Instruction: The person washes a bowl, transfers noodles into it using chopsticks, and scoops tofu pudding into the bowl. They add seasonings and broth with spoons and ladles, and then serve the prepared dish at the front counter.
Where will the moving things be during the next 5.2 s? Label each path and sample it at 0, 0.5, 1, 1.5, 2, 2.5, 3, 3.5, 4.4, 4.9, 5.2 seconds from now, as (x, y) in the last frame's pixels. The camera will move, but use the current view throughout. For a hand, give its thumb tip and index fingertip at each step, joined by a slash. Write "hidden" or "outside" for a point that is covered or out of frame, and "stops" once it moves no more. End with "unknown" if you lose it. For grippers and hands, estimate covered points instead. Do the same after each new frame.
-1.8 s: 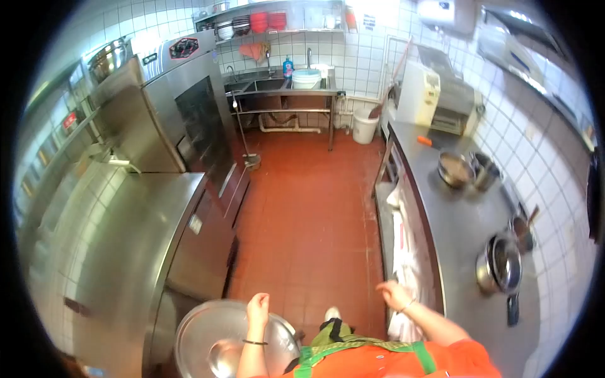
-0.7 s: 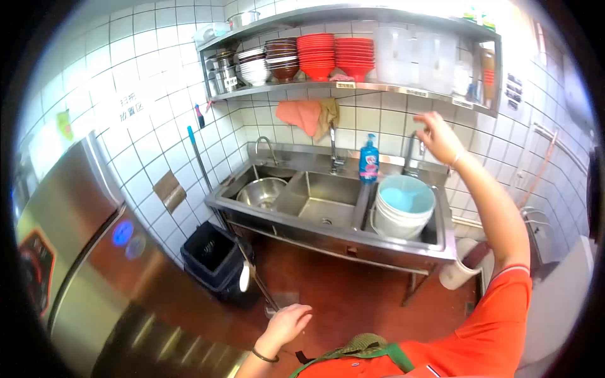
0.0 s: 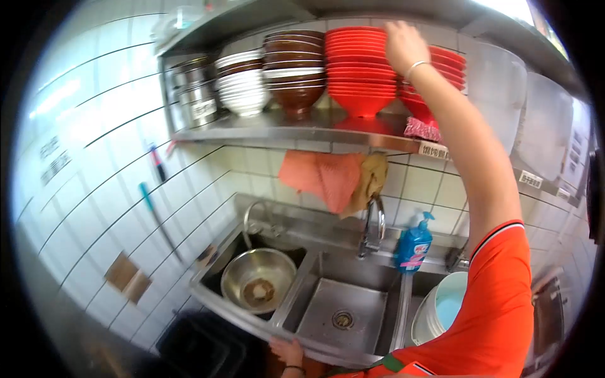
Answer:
red bowl with white interior: (433, 57) (421, 41) (435, 162) (434, 333) (384, 336) (362, 311) (372, 288) (357, 291) (336, 299) hidden hidden
chrome faucet lever: (374, 248) (374, 248) (374, 248) (374, 248) (374, 248) (376, 243) (385, 239) (385, 233) (369, 238) hidden hidden
left hand: (294, 339)/(272, 337) (287, 336)/(271, 338) (326, 322)/(323, 304) (420, 343)/(422, 332) (383, 358)/(377, 343) (349, 322)/(350, 314) (357, 295)/(360, 289) (342, 296)/(348, 293) (344, 322)/(329, 301) unknown
right hand: (394, 35)/(390, 25) (441, 36)/(443, 30) (496, 187)/(496, 175) (487, 329)/(487, 322) (480, 294)/(475, 289) (385, 245)/(379, 239) (386, 245)/(383, 239) (364, 302)/(357, 295) (367, 241)/(365, 239) unknown

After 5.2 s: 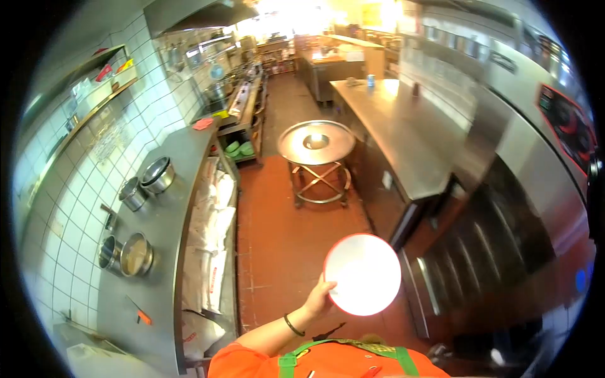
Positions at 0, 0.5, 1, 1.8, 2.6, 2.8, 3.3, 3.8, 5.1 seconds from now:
red bowl with white interior: (362, 275) (244, 207) (247, 142) (265, 98) (260, 82) (255, 80) (250, 75) (247, 73) (251, 61)
left hand: (335, 282)/(342, 269) (222, 176)/(226, 177) (222, 114)/(228, 115) (254, 77)/(256, 78) (258, 65)/(258, 66) (254, 64)/(254, 65) stops
right hand: (410, 353)/(412, 347) (297, 199)/(300, 199) (292, 163)/(297, 165) (298, 84)/(299, 84) (284, 64)/(284, 65) (275, 65)/(274, 65) (255, 69)/(254, 69) (255, 64)/(254, 64) (255, 60)/(254, 60)

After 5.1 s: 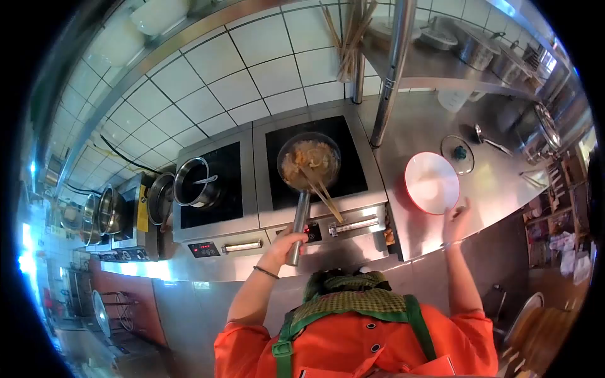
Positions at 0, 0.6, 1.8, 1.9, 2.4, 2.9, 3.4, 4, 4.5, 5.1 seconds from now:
small two-handled steel pot of dark sauce: (196, 183) (196, 183) (252, 168) (291, 162) (453, 146) (420, 114) (409, 108) stops
steel sauce ladle with flat handle: (205, 180) (205, 180) (261, 203) (297, 208) (463, 178) (436, 126) (435, 109) stops
glass lid with teal knob: (458, 154) (458, 154) (458, 154) (458, 154) (458, 154) (458, 154) (458, 154) (462, 152) (404, 107) (410, 99)
left hand: (304, 233)/(306, 228) (188, 204)/(193, 206) (212, 179)/(211, 181) (249, 168)/(248, 170) (423, 141)/(421, 145) (402, 112)/(404, 115) (407, 118)/(408, 118) (416, 127)/(412, 125) (411, 197)/(408, 184) (301, 228)/(296, 223)
right hand: (441, 206)/(449, 200) (426, 173)/(425, 160) (281, 148)/(284, 152) (331, 153)/(333, 154) (484, 148)/(485, 150) (439, 105)/(437, 106) (432, 98)/(428, 100) (462, 151)/(459, 145) (396, 85)/(395, 82) (390, 156)/(377, 146)

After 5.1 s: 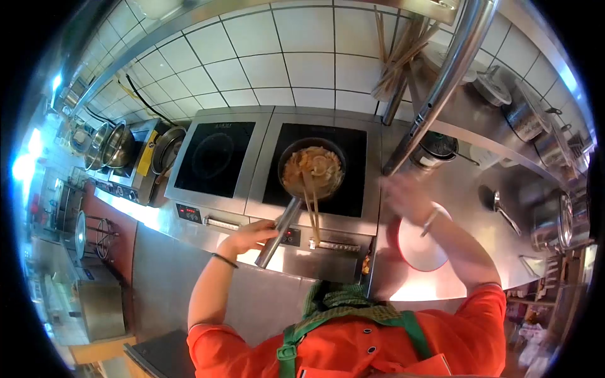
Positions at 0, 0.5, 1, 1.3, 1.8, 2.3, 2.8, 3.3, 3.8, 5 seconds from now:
long-handled steel saucepan: (312, 170) (313, 175) (353, 196) (376, 199) (406, 204) (409, 199) (411, 192) (411, 188) (410, 188) (418, 193)
pair of long wooden chopsticks: (311, 210) (364, 188) (387, 210) (426, 255) (463, 246) (463, 247) (462, 245) (462, 244) (459, 243) (469, 264)
left hand: (277, 233)/(276, 225) (294, 249)/(295, 240) (318, 281)/(318, 270) (340, 292)/(340, 280) (369, 297)/(368, 283) (373, 289)/(369, 273) (375, 281)/(373, 267) (373, 274)/(372, 259) (372, 268)/(369, 253) (373, 265)/(374, 246)
right hand: (393, 196)/(384, 180) (368, 188)/(366, 187) (407, 208)/(399, 205) (425, 262)/(421, 256) (491, 236)/(484, 233) (480, 247)/(470, 244) (479, 246)/(468, 242) (479, 245)/(469, 243) (477, 245)/(469, 242) (488, 269)/(482, 266)

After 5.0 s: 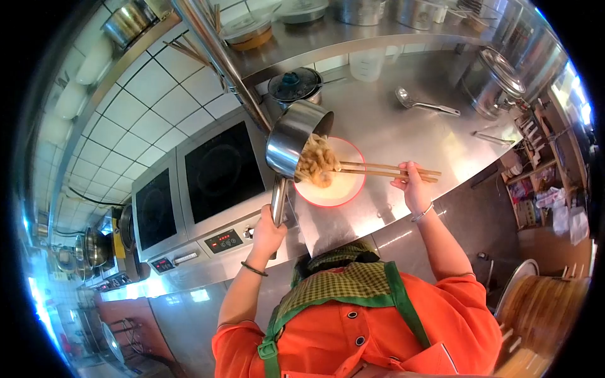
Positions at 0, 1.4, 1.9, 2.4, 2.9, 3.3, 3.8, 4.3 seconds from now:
long-handled steel saucepan: (298, 140) (298, 129) (290, 119) (296, 116) (319, 113) (304, 116) (311, 140) (320, 135)
pair of long wooden chopsticks: (386, 171) (374, 157) (358, 162) (385, 146) (360, 124) (368, 145) (381, 147) (379, 161)
left hand: (281, 224)/(272, 208) (280, 224)/(275, 209) (282, 221)/(277, 206) (286, 220)/(281, 202) (298, 227)/(298, 202) (286, 218)/(283, 203) (276, 226)/(269, 205) (272, 214)/(266, 191)
right hand: (411, 163)/(403, 164) (371, 155)/(370, 152) (369, 169)/(364, 161) (392, 149)/(386, 143) (375, 129)/(367, 125) (376, 159)/(369, 156) (379, 151)/(375, 149) (378, 167)/(374, 164)

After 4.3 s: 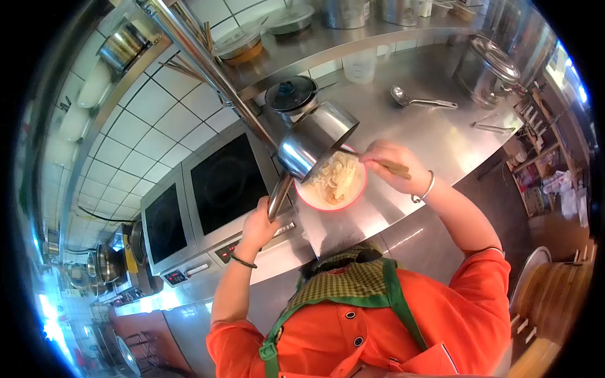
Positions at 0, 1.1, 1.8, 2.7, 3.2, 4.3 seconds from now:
red bowl with white interior: (331, 178) (331, 178) (331, 178) (333, 171) (388, 147) (486, 100)
long-handled steel saucepan: (318, 141) (235, 189) (215, 173) stops
pair of long wooden chopsticks: (374, 162) (360, 177) (219, 189) (222, 180) (222, 180) hidden
left hand: (277, 221)/(269, 199) (252, 264)/(251, 255) (228, 226)/(231, 223) (292, 180)/(314, 172) (344, 154)/(361, 152) (452, 115)/(452, 116)
right hand: (373, 168)/(369, 165) (363, 180)/(360, 179) (248, 213)/(233, 203) (367, 145)/(351, 157) (420, 133)/(399, 144) (487, 131)/(486, 131)

